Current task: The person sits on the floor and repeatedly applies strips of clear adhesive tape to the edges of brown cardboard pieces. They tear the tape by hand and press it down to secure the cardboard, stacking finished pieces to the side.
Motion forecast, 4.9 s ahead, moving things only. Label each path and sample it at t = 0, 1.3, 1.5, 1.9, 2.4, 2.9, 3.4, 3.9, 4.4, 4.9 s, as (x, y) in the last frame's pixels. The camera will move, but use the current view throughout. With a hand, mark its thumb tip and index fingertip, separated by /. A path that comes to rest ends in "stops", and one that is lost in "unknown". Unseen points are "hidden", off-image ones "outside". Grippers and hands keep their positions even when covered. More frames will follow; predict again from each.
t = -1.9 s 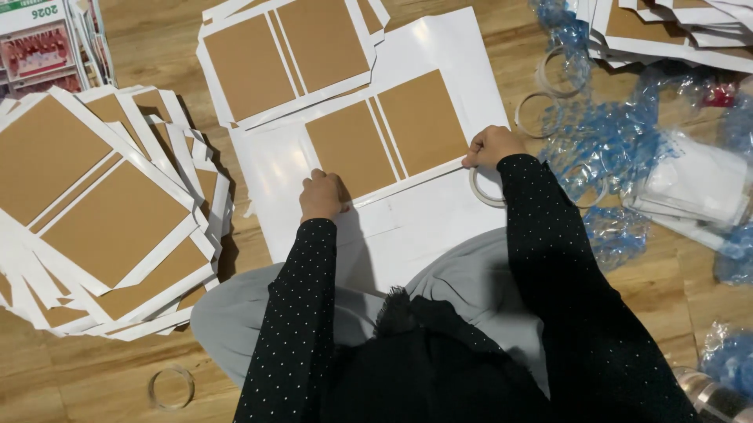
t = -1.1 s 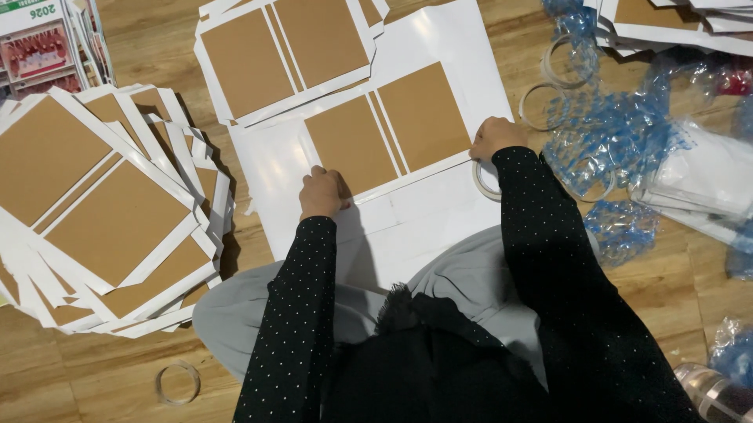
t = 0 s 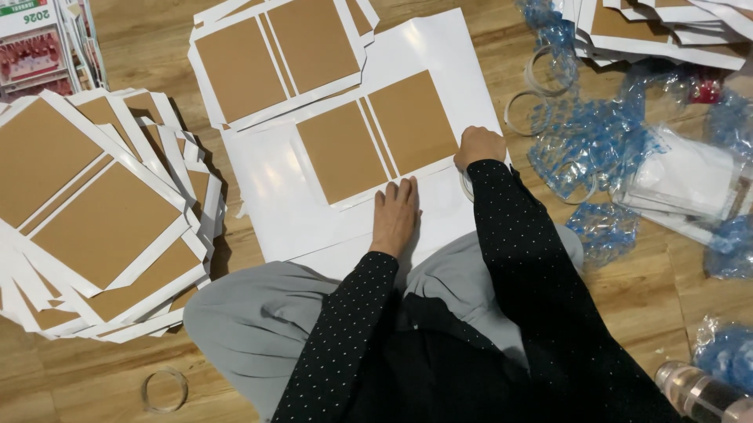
brown cardboard cover with white border: (376, 137) (375, 137) (375, 139) (374, 139) (366, 153) (365, 153) (364, 161) (337, 130) (343, 133) (343, 133)
roll of adhesive tape: (469, 184) (473, 182) (467, 189) (468, 195) (454, 251) (454, 251) (454, 251) (454, 251) (426, 249) (421, 248)
left hand: (417, 213)/(412, 181) (437, 187)/(448, 163) (437, 187)/(447, 162) (436, 184)/(451, 163) (416, 232)/(423, 196) (317, 202)/(299, 208) (341, 196)/(326, 192) (271, 118)/(219, 102) (421, 238)/(418, 222) (401, 235)/(397, 207)
right hand: (462, 147)/(471, 150) (460, 150)/(466, 151) (455, 158)/(469, 158) (483, 154)/(486, 156) (438, 184)/(455, 153) (426, 200)/(436, 173) (430, 208)/(436, 180) (415, 220)/(413, 181) (412, 205)/(419, 187) (416, 214)/(414, 214)

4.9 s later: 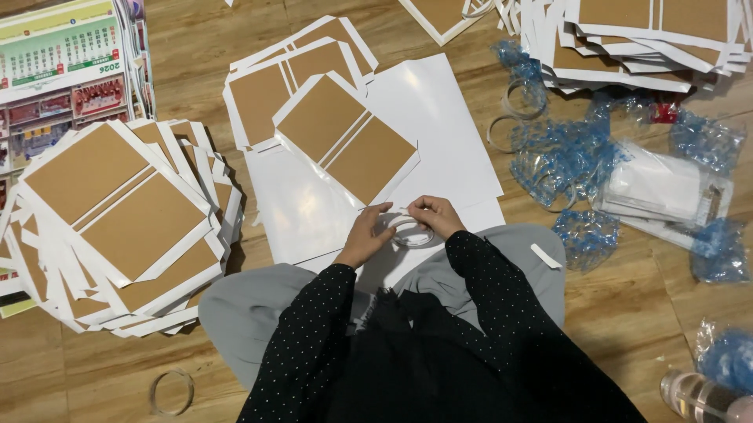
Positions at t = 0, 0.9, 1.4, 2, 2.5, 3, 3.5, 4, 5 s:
brown cardboard cover with white border: (346, 139) (337, 139) (332, 143) (329, 141) (330, 140) (329, 137) (328, 137) (338, 139) (336, 139)
roll of adhesive tape: (411, 228) (420, 231) (408, 240) (380, 226) (375, 223) (375, 220) (375, 222) (390, 209) (421, 184)
left hand: (397, 229)/(393, 205) (369, 237)/(360, 212) (355, 227)/(356, 213) (337, 212)/(337, 211) (342, 214)/(342, 210) (342, 213)/(342, 209) (346, 213)/(342, 208) (350, 207)/(346, 205) (338, 208)/(338, 203)
right hand: (410, 211)/(409, 212) (422, 201)/(420, 205) (399, 215)/(400, 217) (363, 209)/(366, 210) (356, 206)/(361, 206) (356, 205)/(360, 207) (356, 205)/(360, 206) (364, 204)/(364, 203) (405, 176)/(408, 172)

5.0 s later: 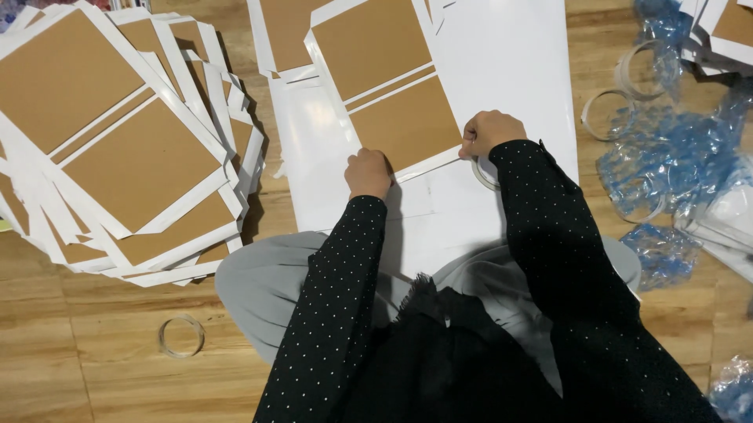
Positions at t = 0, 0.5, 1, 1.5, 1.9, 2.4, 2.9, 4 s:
brown cardboard cover with white border: (389, 89) (389, 90) (388, 91) (386, 91) (384, 87) (386, 85) (392, 101) (401, 100)
roll of adhesive tape: (485, 170) (481, 175) (474, 179) (475, 187) (463, 194) (485, 207) (460, 231) (470, 264)
left hand: (375, 174)/(375, 167) (375, 175)/(374, 168) (416, 204)/(420, 176) (439, 184)/(450, 158) (438, 181)/(448, 157) (429, 195)/(433, 163) (366, 172)/(346, 166) (476, 273)/(468, 253)
right hand: (465, 153)/(468, 148) (469, 150)/(469, 151) (469, 146)/(468, 151) (466, 154)/(466, 156) (460, 153)/(467, 157) (498, 166)/(512, 161) (448, 191)/(459, 181) (499, 277)/(490, 252)

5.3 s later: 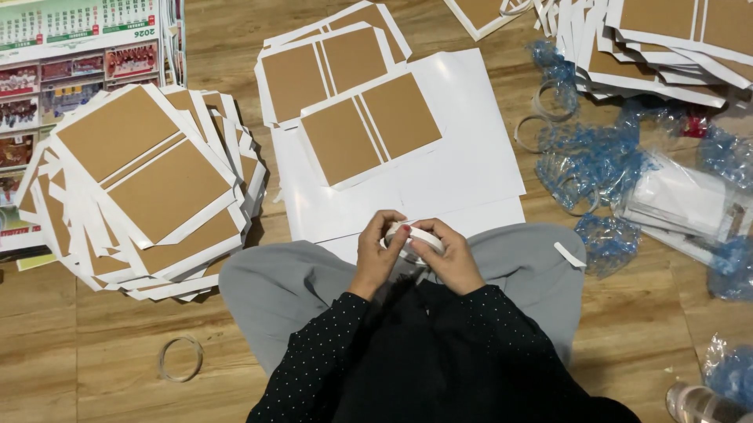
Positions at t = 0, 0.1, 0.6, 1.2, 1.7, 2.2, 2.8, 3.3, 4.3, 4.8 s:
roll of adhesive tape: (418, 240) (422, 238) (419, 241) (409, 227) (382, 201) (378, 200) (379, 199) (380, 199) (428, 166) (472, 147)
left hand: (409, 227)/(402, 224) (408, 225)/(400, 219) (392, 225)/(390, 228) (349, 213)/(345, 211) (321, 186)/(325, 178) (324, 189)/(328, 179) (326, 189)/(328, 178) (335, 187)/(329, 178) (330, 186)/(327, 170) (336, 190)/(323, 171)
right hand: (410, 243)/(410, 225) (410, 241)/(410, 226) (409, 227)/(409, 225) (387, 215)/(388, 209) (356, 183)/(361, 181) (353, 181)/(357, 181) (355, 178)/(358, 181) (357, 178)/(359, 181) (396, 155)/(405, 151) (445, 139)/(458, 135)

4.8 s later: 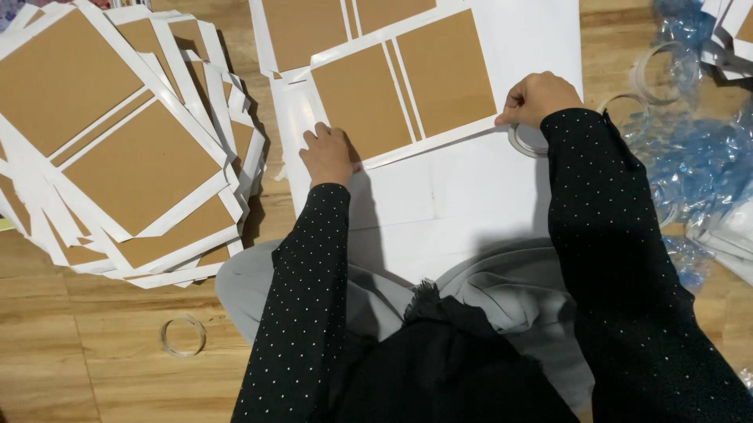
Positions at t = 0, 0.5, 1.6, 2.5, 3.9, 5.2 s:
brown cardboard cover with white border: (402, 90) (402, 89) (401, 91) (397, 114) (399, 110) (404, 121)
roll of adhesive tape: (529, 137) (524, 135) (515, 136) (496, 185) (479, 227) (485, 251)
left hand: (349, 166)/(334, 141) (356, 167)/(332, 138) (354, 166)/(330, 139) (429, 206)/(406, 170) (451, 187)/(460, 163) (327, 153)/(302, 157)
right hand: (496, 124)/(514, 121) (506, 120)/(513, 119) (504, 115)/(508, 117) (488, 157)/(489, 155) (479, 169)/(484, 170) (475, 181)/(483, 172)

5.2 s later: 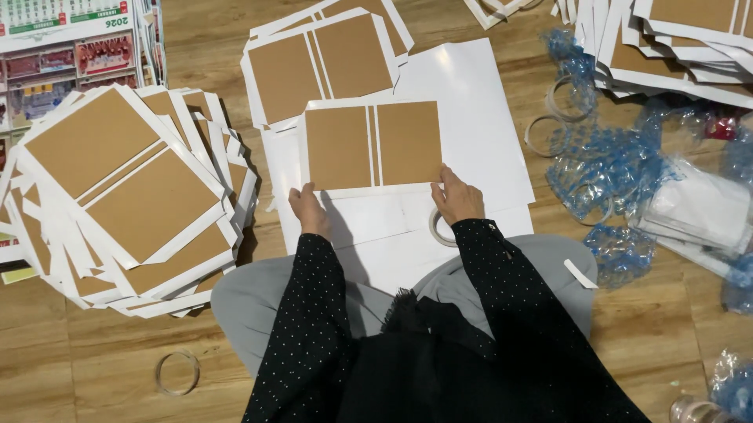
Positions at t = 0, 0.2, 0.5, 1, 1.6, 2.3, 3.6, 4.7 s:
brown cardboard cover with white border: (372, 146) (377, 147) (383, 133) (379, 142) (379, 142) (379, 142) (377, 131) (378, 130)
roll of adhesive tape: (444, 227) (444, 227) (444, 227) (415, 256) (429, 367) (411, 281) (428, 223) (422, 226)
left hand: (312, 183)/(292, 191) (328, 172)/(307, 179) (325, 133)/(301, 119) (401, 241)/(410, 247) (443, 357)/(423, 359) (401, 261)/(404, 274) (383, 209)/(382, 206) (392, 208)/(384, 204)
right hand: (434, 184)/(441, 179) (434, 199)/(443, 197) (403, 227)/(410, 218) (429, 243)/(428, 232) (429, 292)/(395, 289) (406, 273)/(406, 252) (405, 203)/(406, 198) (402, 201)/(404, 200)

